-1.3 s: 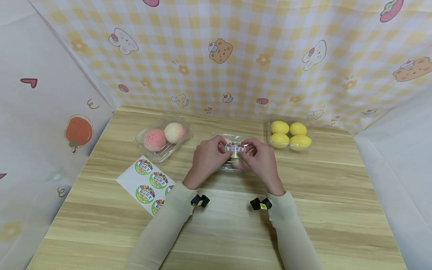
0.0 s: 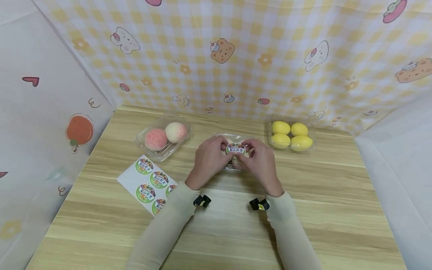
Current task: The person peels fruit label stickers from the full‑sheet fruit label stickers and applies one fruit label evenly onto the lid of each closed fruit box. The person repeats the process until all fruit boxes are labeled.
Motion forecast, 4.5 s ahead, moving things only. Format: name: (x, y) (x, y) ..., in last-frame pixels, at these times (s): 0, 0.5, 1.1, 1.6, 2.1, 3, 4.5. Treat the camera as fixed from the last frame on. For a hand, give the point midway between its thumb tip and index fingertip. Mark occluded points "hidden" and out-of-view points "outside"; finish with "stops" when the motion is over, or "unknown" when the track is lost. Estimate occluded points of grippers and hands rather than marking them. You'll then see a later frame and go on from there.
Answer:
left hand: (229, 151) (229, 151) (230, 152) (228, 151) (221, 150) (210, 151) (210, 160)
right hand: (237, 150) (236, 151) (235, 152) (239, 153) (245, 153) (255, 160) (256, 168)

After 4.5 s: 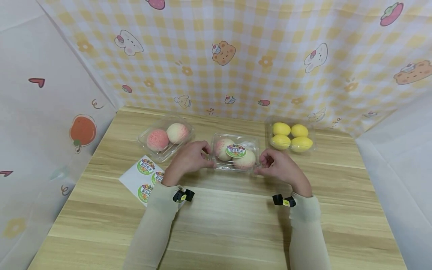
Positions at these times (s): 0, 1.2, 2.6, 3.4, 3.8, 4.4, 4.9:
clear box of two pale peaches: (236, 154) (235, 147) (236, 142) (236, 139) (236, 137) stops
round fruit label sticker: (236, 151) (235, 144) (236, 139) (236, 135) (236, 133) stops
left hand: (211, 160) (211, 154) (213, 150) (213, 148) (214, 147) stops
right hand: (257, 168) (256, 162) (255, 159) (256, 155) (256, 154) (255, 152) (254, 151)

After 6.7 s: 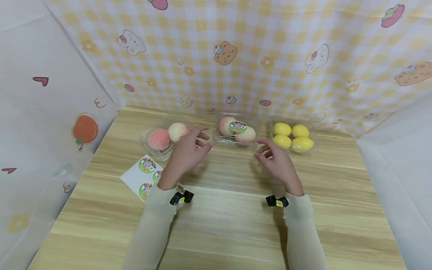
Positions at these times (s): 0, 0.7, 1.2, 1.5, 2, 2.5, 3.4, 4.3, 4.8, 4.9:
clear box with pink and pale peaches: (167, 137) (167, 137) (167, 137) (167, 137) (167, 137) (167, 138) (168, 140) (177, 146) (181, 151) (183, 151)
left hand: (208, 135) (159, 139) (140, 144) (140, 148) (145, 153) (145, 153) (141, 150) (147, 151) (151, 156) (152, 156)
right hand: (255, 148) (239, 144) (208, 137) (197, 130) (192, 125) (190, 127) (191, 137) (197, 152) (201, 159) (202, 160)

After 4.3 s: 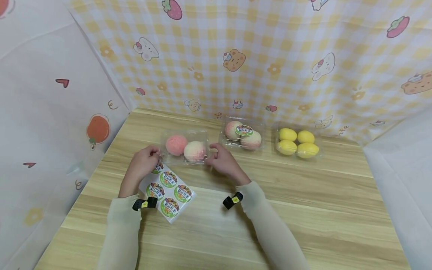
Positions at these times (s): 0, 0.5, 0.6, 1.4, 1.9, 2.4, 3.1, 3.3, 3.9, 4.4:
clear box with pink and pale peaches: (185, 148) (189, 152) (191, 153) (197, 160) (206, 163) (215, 165) (228, 168) (231, 168) (236, 169) (237, 169)
left hand: (156, 151) (160, 156) (161, 157) (168, 160) (177, 164) (186, 165) (200, 169) (203, 169) (209, 171) (208, 169)
right hand: (204, 154) (208, 161) (209, 162) (215, 173) (225, 177) (235, 178) (250, 181) (254, 182) (259, 184) (260, 184)

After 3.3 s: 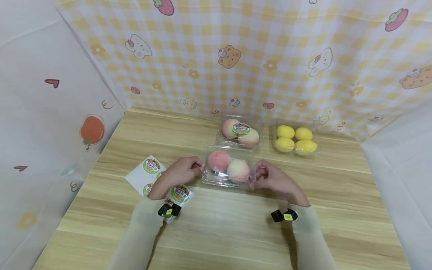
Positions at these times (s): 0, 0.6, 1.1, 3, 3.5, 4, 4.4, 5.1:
white sheet of fruit labels: (153, 180) (153, 180) (153, 180) (157, 188) (170, 186) (178, 185) (183, 187) (202, 189)
round fruit label sticker: (151, 166) (151, 166) (151, 166) (153, 165) (170, 161) (183, 159) (188, 161) (210, 165)
left hand: (200, 169) (205, 170) (205, 169) (142, 172) (161, 167) (173, 165) (178, 166) (201, 170)

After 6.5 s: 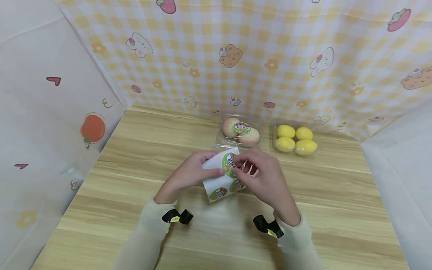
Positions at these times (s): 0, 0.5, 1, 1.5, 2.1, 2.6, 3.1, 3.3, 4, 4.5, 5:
white sheet of fruit labels: (221, 178) (222, 179) (226, 185) (231, 189) (230, 190) (229, 188) (227, 184) (227, 184) (223, 181) (218, 183) (211, 185)
left hand: (222, 170) (223, 171) (222, 173) (224, 174) (223, 173) (221, 172) (220, 171) (220, 171) (212, 170) (207, 172) (198, 168)
right hand: (231, 168) (227, 170) (227, 172) (226, 172) (227, 171) (229, 171) (234, 168) (236, 168) (239, 167) stops

